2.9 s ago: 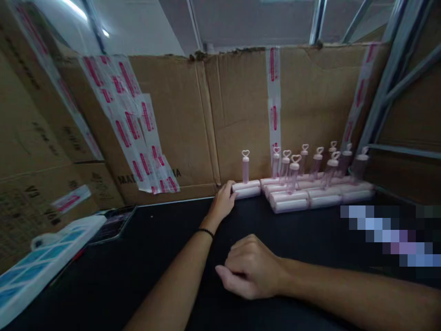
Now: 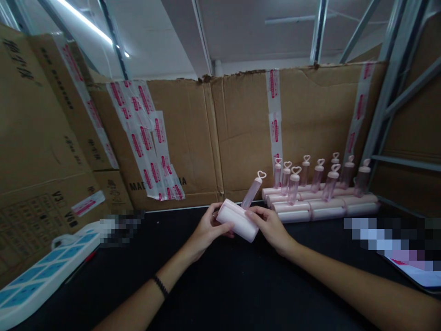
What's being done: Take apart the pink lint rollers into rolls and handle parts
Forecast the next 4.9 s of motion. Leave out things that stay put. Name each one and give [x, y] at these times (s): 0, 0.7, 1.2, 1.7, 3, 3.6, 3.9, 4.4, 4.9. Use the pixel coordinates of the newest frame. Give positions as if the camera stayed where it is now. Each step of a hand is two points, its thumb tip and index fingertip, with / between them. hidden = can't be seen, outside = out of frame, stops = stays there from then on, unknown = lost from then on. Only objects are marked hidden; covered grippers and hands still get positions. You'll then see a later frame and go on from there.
white lint roll: [236, 223] [233, 223] [233, 223] [234, 224] [236, 217] [236, 217] [237, 217] [236, 216] [226, 220]
translucent purple roller cover: [235, 226] [231, 225] [231, 226] [231, 227] [183, 206] [185, 206] [168, 208] [171, 203] [169, 212]
purple handle with heart loop: [253, 191] [262, 201] [263, 203] [263, 205] [270, 202] [270, 202] [269, 202] [269, 202] [259, 205]
left hand: [234, 224]/[227, 207] [230, 217]/[222, 203] [230, 217]/[224, 203] [233, 223]/[228, 208] [182, 212]/[169, 207] [182, 211]/[177, 210] [174, 210]/[167, 211] [180, 198]/[174, 198] [235, 213]/[231, 208]
right hand: [247, 213]/[243, 217] [242, 220]/[242, 215] [243, 221]/[242, 215] [244, 222]/[244, 216] [246, 217]/[246, 214] [246, 216]/[246, 215] [246, 217]/[246, 215] [246, 216]/[247, 214] [242, 218]/[239, 221]

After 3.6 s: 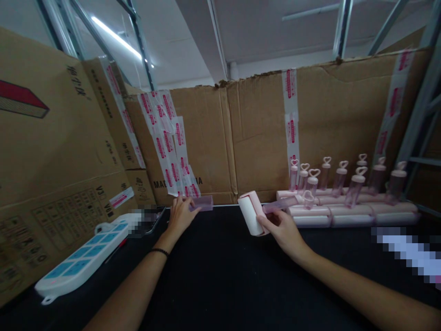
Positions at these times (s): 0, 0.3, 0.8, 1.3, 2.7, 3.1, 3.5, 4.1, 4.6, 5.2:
pink lint roller frame: [258, 209] [259, 209] [258, 208] [248, 214] [259, 207] [259, 204] [257, 214] hidden hidden [257, 214]
white lint roll: [249, 216] [250, 217] [249, 215] [239, 219] [245, 215] [247, 213] [245, 218] [251, 219] [251, 221] [244, 219]
translucent purple roller cover: [201, 203] [186, 204] [188, 199] [186, 208] stops
purple handle with heart loop: [284, 203] [282, 204] [283, 204] [272, 206] hidden hidden hidden hidden hidden [246, 234]
left hand: [198, 208]/[193, 207] [191, 206]/[185, 207] [196, 196]/[192, 195] [248, 212]/[244, 208] [243, 217]/[247, 201] [245, 214]/[246, 199] [240, 221]/[248, 206] [241, 221]/[252, 210] [243, 222]/[252, 212] [241, 223]/[249, 206]
right hand: [259, 216]/[259, 215] [259, 217]/[260, 215] [259, 216]/[260, 214] [255, 218]/[252, 221] [265, 215]/[257, 206] [266, 211]/[257, 204] [264, 221]/[252, 194] [267, 223]/[251, 196] [266, 223]/[249, 200] [263, 220]/[255, 194]

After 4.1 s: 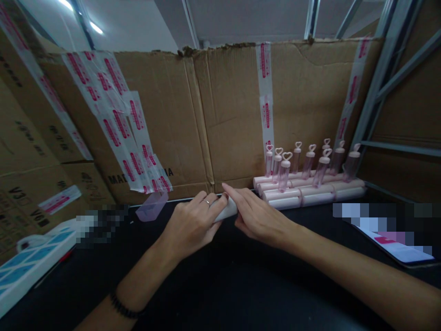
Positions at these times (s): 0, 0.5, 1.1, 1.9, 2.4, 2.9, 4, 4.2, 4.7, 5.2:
pink lint roller frame: hidden hidden [231, 205] hidden hidden hidden [230, 228] [230, 230] [233, 229] [230, 237]
white lint roll: [225, 211] [225, 213] [217, 212] [221, 211] [220, 209] [222, 209] [218, 212] [218, 213] [221, 214] [206, 213]
left hand: [215, 214]/[225, 201] [217, 215]/[226, 203] [214, 216]/[223, 196] [215, 217]/[229, 197] [216, 213]/[230, 201] [218, 213]/[235, 207] [228, 209]/[221, 194] [229, 210]/[221, 195] [230, 212]/[224, 197] [215, 199]/[207, 193]
right hand: [242, 213]/[222, 185] [241, 213]/[221, 190] [237, 210]/[227, 182] [236, 216]/[224, 191] [239, 214]/[224, 199] [237, 214]/[226, 202] [232, 210]/[234, 203] [233, 211]/[234, 205] [233, 210]/[233, 213] [234, 210]/[236, 213]

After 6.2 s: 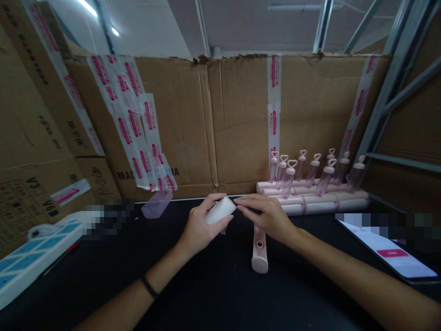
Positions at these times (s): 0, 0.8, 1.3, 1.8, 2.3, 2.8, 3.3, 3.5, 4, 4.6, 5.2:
white lint roll: [220, 211] [219, 214] [222, 222] [221, 221] [221, 221] [220, 222] [219, 218] [216, 209] [207, 205] [213, 206] [212, 206]
round pink end cap: hidden hidden hidden hidden hidden [237, 219] [237, 211] [245, 205] [243, 227] [239, 230] [237, 232]
left hand: [231, 217]/[226, 198] [231, 221]/[228, 201] [232, 232]/[235, 212] [232, 231]/[234, 213] [231, 233]/[234, 213] [231, 234]/[234, 216] [231, 231]/[231, 212] [228, 215]/[225, 196] [203, 194]/[214, 193] [212, 196]/[213, 196] [212, 196]/[213, 195]
right hand: [241, 208]/[233, 203] [240, 213]/[230, 207] [243, 226]/[228, 201] [243, 224]/[228, 203] [241, 227]/[227, 201] [243, 228]/[226, 205] [238, 217]/[228, 202] [242, 201]/[237, 199] [233, 217]/[228, 230] [228, 222]/[227, 229] [228, 223]/[227, 231]

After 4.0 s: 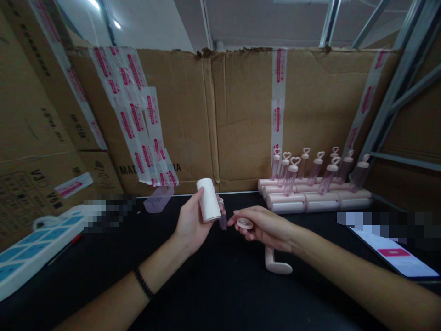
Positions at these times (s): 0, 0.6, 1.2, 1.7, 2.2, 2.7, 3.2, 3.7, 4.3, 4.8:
white lint roll: [208, 200] [216, 202] [215, 201] [215, 204] [213, 201] [212, 205] [141, 186] [116, 190] [116, 192] [124, 188]
round pink end cap: [245, 222] [240, 226] [238, 227] [239, 229] [238, 230] hidden hidden hidden [172, 208] [172, 202]
round pink end cap: hidden hidden hidden [225, 225] [222, 229] [222, 241] [211, 206] [176, 197] stops
left hand: [205, 189]/[216, 189] [214, 192]/[215, 192] [214, 191]/[214, 190] [216, 193]/[214, 192] [212, 191]/[212, 190] [211, 195]/[212, 195] [148, 180]/[142, 182] [134, 185]/[121, 184] [136, 185]/[123, 182] [142, 183]/[129, 179]
right hand: [234, 213]/[229, 225] [229, 217]/[228, 225] [229, 218]/[229, 226] [232, 220]/[230, 227] [230, 222]/[235, 230] [223, 235]/[226, 237] [210, 201]/[212, 205] [182, 191]/[185, 189] [172, 206]/[176, 201] [181, 192]/[186, 186]

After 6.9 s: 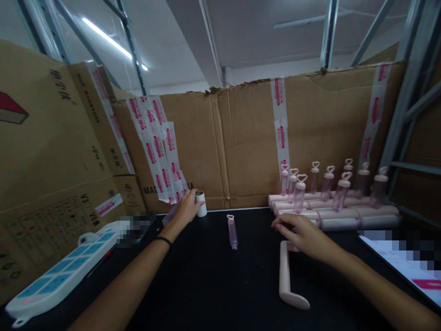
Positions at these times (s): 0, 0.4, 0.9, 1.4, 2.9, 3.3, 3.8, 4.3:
purple handle with heart loop: [232, 233] [232, 233] [237, 218] [264, 228] [278, 241] [277, 250] [275, 259] [273, 253]
left hand: [204, 197]/[201, 191] [232, 214]/[223, 219] [241, 218]/[236, 222] [260, 236]/[268, 230] [282, 248]/[274, 244] [292, 258]/[278, 259] [298, 273]/[291, 276] [290, 265]/[283, 260]
right hand: [279, 227]/[273, 229] [279, 225]/[273, 228] [279, 219]/[274, 220] [268, 218]/[274, 228] [279, 213]/[289, 243] [282, 223]/[291, 252] [282, 235]/[294, 263] [281, 229]/[288, 256]

